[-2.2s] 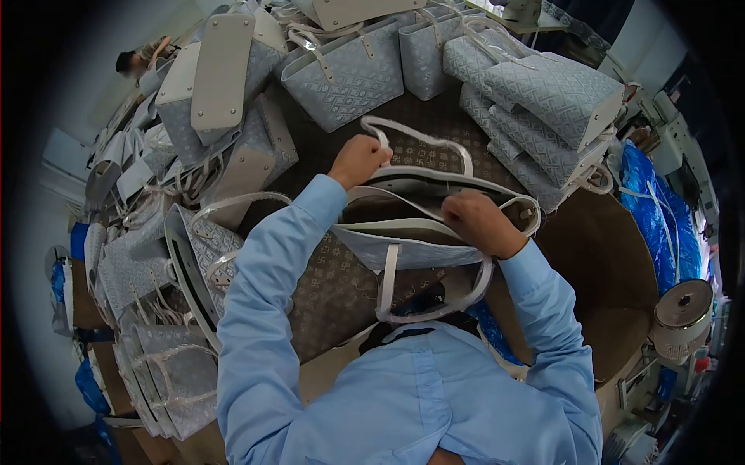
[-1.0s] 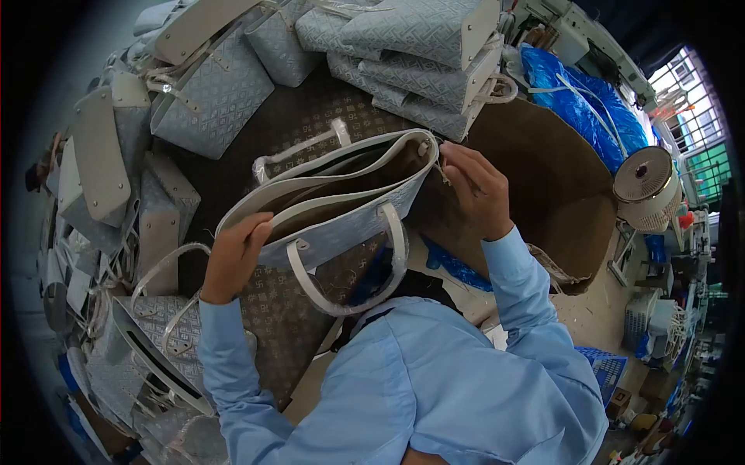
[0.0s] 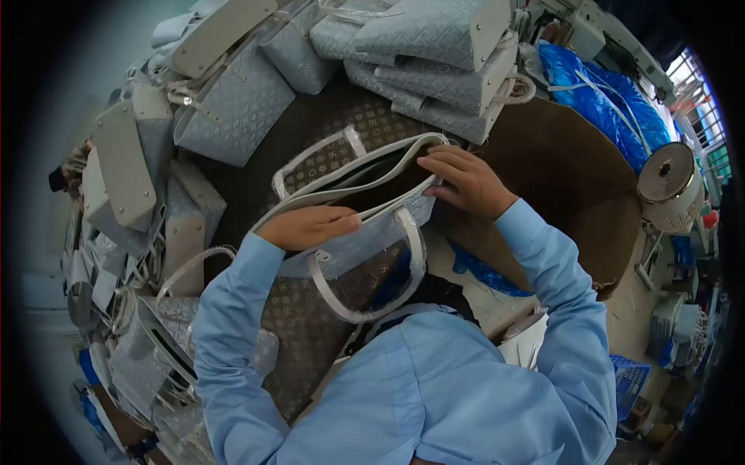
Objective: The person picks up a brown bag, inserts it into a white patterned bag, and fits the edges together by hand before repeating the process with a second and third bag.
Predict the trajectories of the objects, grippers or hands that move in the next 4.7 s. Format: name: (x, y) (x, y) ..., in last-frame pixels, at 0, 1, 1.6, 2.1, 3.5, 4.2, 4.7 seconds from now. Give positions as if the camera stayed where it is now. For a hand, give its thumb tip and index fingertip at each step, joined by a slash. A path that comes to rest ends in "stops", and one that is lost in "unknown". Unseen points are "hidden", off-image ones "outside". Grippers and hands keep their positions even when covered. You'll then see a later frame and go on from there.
white patterned tote bag: (355, 215) (352, 220) (366, 205) (369, 189) (343, 239) (343, 236) (343, 231)
brown inner bag with white trim: (361, 192) (351, 206) (374, 198) (381, 190) (331, 230) (332, 227) (339, 225)
left hand: (353, 222)/(355, 228) (332, 243)/(330, 249) (392, 225)/(378, 234) (386, 210)/(375, 234) (309, 289)/(309, 272) (349, 262)/(341, 255) (367, 252)/(355, 239)
right hand: (430, 194)/(419, 159) (445, 175)/(439, 115) (434, 202)/(429, 133) (418, 171)/(425, 137) (411, 205)/(393, 204) (410, 205)/(398, 202) (407, 210)/(377, 211)

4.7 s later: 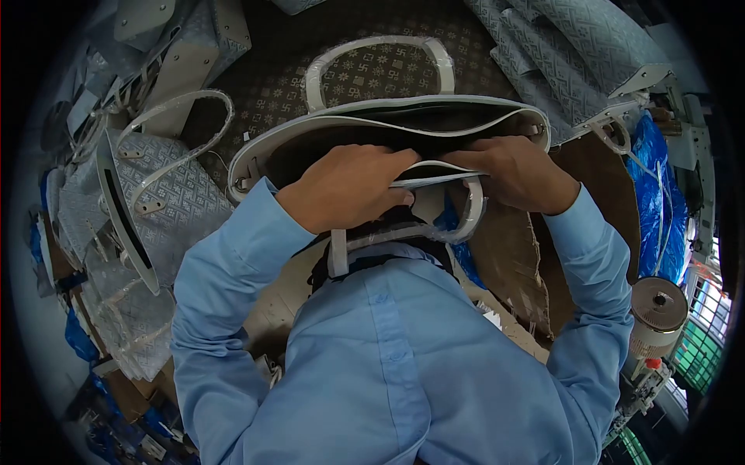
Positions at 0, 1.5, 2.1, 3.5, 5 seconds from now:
white patterned tote bag: (390, 151) (395, 147) (384, 154) (435, 136) (365, 166)
brown inner bag with white trim: (390, 142) (400, 141) (384, 148) (429, 151) (358, 165)
left hand: (407, 195)/(400, 170) (408, 195)/(400, 184) (406, 191)/(380, 186) (510, 170)/(502, 171) (308, 229)/(306, 212)
right hand: (475, 176)/(443, 155) (486, 188)/(460, 165) (439, 195)/(440, 171) (534, 140)/(532, 108) (362, 215)/(358, 199)

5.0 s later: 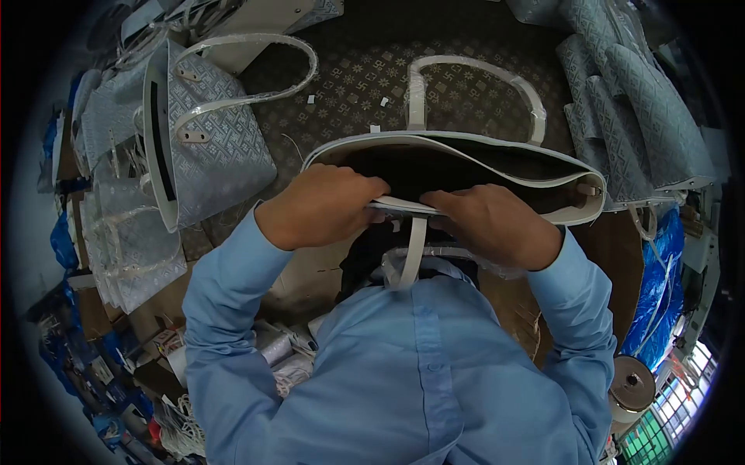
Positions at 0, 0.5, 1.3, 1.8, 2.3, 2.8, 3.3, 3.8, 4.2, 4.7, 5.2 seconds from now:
white patterned tote bag: (454, 180) (444, 184) (450, 184) (449, 186) (445, 194) (464, 202) (476, 196) (483, 190) (483, 194) (487, 186) (469, 185)
brown inner bag with white trim: (448, 177) (433, 181) (446, 179) (446, 182) (437, 184) (464, 193) (475, 192) (484, 188) (480, 199) (486, 192) (470, 182)
left hand: (377, 220)/(378, 202) (368, 224)/(366, 212) (395, 226)/(421, 209) (392, 230)/(411, 215) (408, 226)/(428, 204) (354, 204)/(354, 191) (434, 216)/(428, 202) (487, 237)/(467, 219) (497, 236)/(473, 237) (496, 223)/(474, 223) (478, 212)/(444, 218)
right hand: (436, 225)/(435, 208) (446, 224)/(429, 197) (462, 231)/(444, 200) (467, 239)/(445, 214) (478, 241)/(453, 203) (556, 232)/(565, 220) (533, 236)/(537, 219) (499, 242)/(511, 226) (548, 259)/(540, 234) (554, 244)/(554, 218) (525, 227)/(523, 226)

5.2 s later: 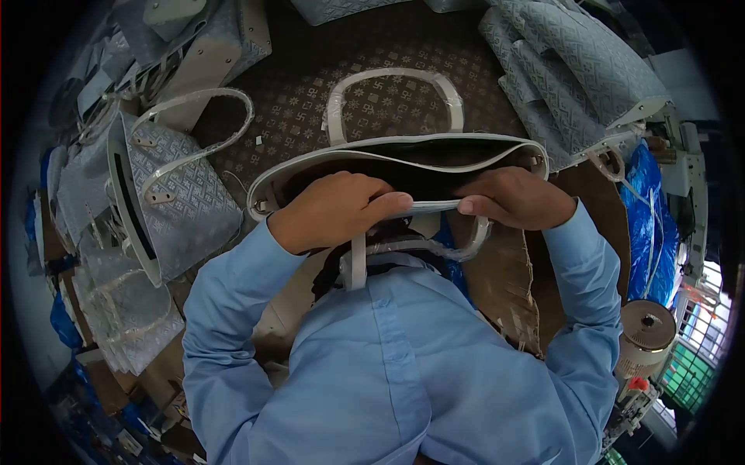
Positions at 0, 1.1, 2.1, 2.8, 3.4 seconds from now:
white patterned tote bag: (398, 180) (399, 202) (395, 203) (402, 200) (414, 187)
brown inner bag with white trim: (398, 177) (396, 171) (393, 166) (411, 160) (431, 148)
left hand: (409, 202)/(386, 217) (395, 159)/(374, 116) (382, 144)/(385, 120) (414, 145)/(399, 135) (482, 143)/(481, 88)
right hand: (461, 202)/(467, 203) (448, 158)/(466, 150) (435, 146)/(458, 140) (433, 139)/(457, 131) (483, 126)/(488, 104)

